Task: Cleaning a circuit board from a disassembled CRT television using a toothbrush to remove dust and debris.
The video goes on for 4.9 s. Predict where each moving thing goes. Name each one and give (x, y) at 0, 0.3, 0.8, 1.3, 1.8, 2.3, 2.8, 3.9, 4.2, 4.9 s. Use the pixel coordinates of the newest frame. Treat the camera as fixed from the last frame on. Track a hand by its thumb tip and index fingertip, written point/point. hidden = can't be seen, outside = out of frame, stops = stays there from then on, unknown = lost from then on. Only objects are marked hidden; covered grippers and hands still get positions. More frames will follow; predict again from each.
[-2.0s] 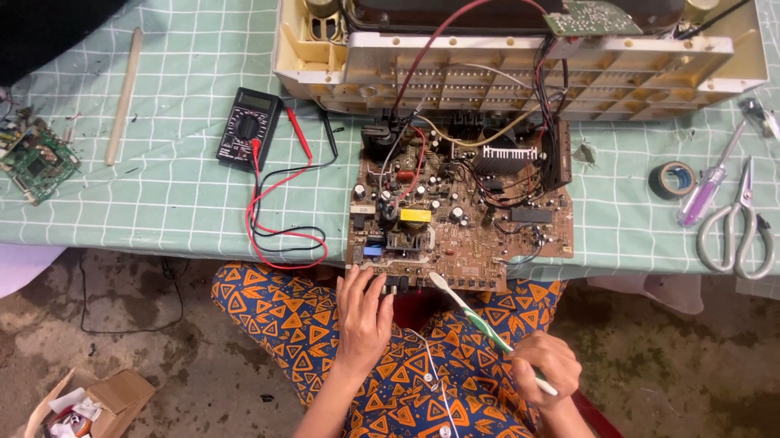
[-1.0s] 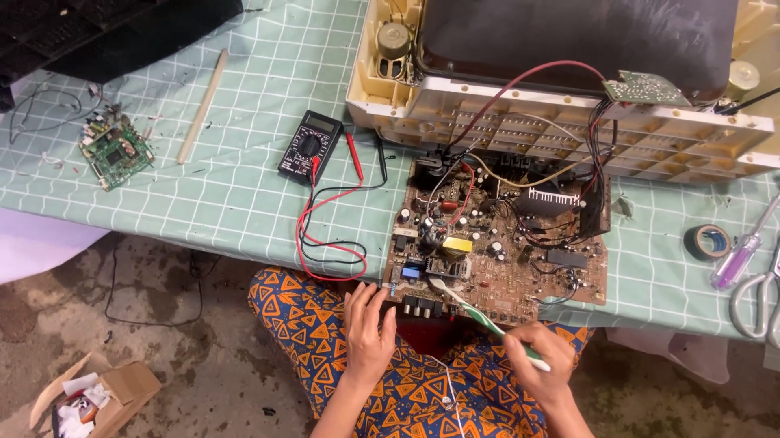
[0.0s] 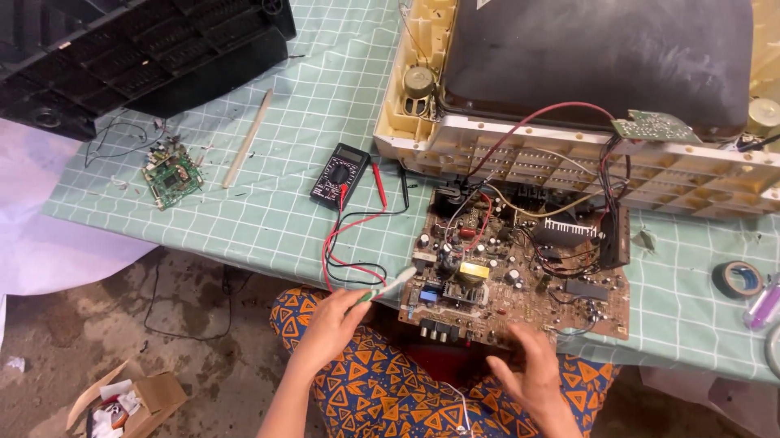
green and white toothbrush: (364, 299) (364, 300) (356, 294) (360, 289) (345, 290) (361, 280) (384, 255) (392, 225) (396, 216) (388, 219)
left hand: (368, 303)/(374, 292) (365, 306)/(366, 301) (353, 299)/(357, 297) (359, 293)/(360, 290) (344, 298)/(340, 288) (361, 286)/(359, 275) (388, 255)/(387, 249) (399, 225)/(395, 227) (401, 212)/(400, 220) (390, 219)/(386, 212)
right hand: (490, 356)/(513, 326) (504, 343)/(523, 317) (500, 337)/(516, 317) (500, 333)/(512, 317) (500, 331)/(510, 317) (500, 329)/(509, 317) (500, 327)/(506, 316) stops

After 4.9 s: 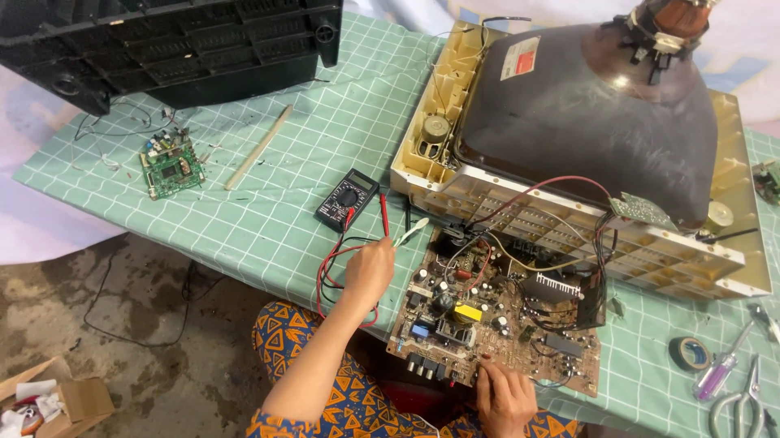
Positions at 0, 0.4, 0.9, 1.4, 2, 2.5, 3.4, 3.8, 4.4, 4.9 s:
green and white toothbrush: (390, 249) (397, 276) (387, 282) (373, 277) (377, 271) (382, 249) (377, 251) (380, 251) (368, 268) (377, 277)
left hand: (392, 250)/(388, 243) (399, 278)/(397, 271) (391, 283)/(390, 279) (375, 278)/(376, 270) (381, 273)/(381, 266) (389, 252)/(392, 248) (384, 253)/(388, 248) (387, 254)/(391, 247) (371, 270)/(374, 265) (381, 280)/(385, 273)

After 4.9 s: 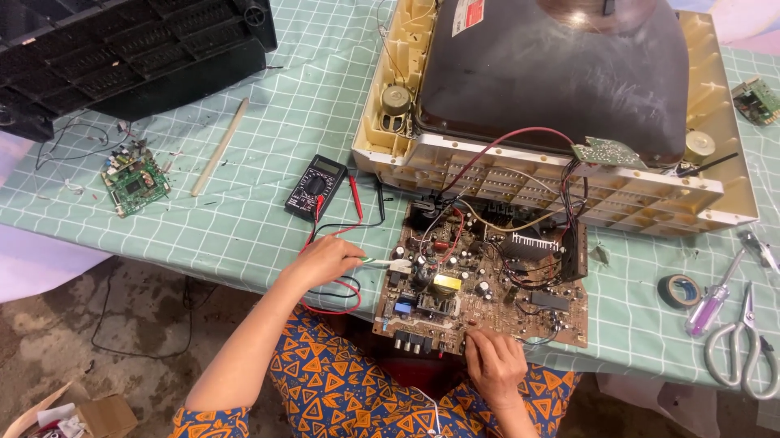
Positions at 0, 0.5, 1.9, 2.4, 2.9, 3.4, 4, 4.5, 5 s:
green and white toothbrush: (356, 260) (351, 264) (336, 264) (350, 288) (341, 265) (356, 262) stops
left hand: (359, 263)/(363, 255) (354, 265)/(359, 257) (338, 267)/(344, 260) (349, 288)/(357, 282) (343, 269)/(348, 260) (360, 263)/(357, 262) stops

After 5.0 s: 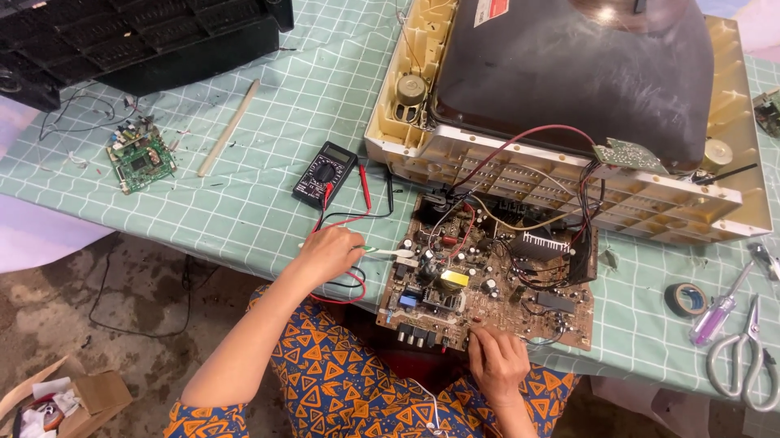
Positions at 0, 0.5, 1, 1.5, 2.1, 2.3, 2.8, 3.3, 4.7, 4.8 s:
green and white toothbrush: (358, 249) (353, 253) (342, 264) (354, 279) (345, 288) (340, 295) (353, 285) (347, 320) (557, 368) (597, 378)
left hand: (361, 250)/(358, 249) (355, 256)/(355, 250) (344, 266)/(345, 260) (354, 282)/(357, 275) (345, 290)/(348, 288) (340, 299)/(342, 294) (355, 286)/(354, 282) (350, 323)/(349, 315) (529, 361)/(526, 348) (516, 360)/(515, 342)
right hand: (472, 331)/(474, 329) (472, 331)/(475, 329) (472, 330)/(474, 329) (472, 330)/(474, 329) (472, 331)/(475, 329) (473, 331)/(475, 331) (472, 333)/(476, 331) (473, 332)/(475, 331) (566, 389)/(557, 376) (605, 400)/(601, 385)

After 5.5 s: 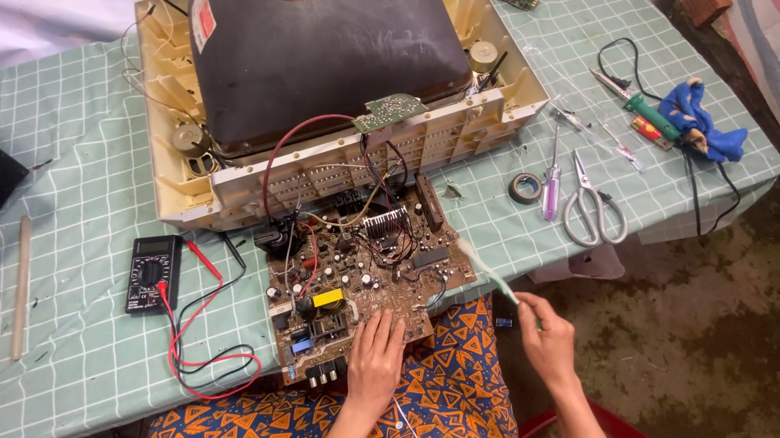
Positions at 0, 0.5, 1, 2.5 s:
green and white toothbrush: (507, 291) (485, 317) (431, 321) (434, 326)
left hand: (399, 344)/(403, 321) (394, 351)/(390, 328) (384, 355)/(387, 335) (373, 361)/(362, 351)
right hand: (522, 309)/(518, 297) (508, 333)/(504, 320) (456, 339)/(451, 328) (461, 346)/(456, 331)

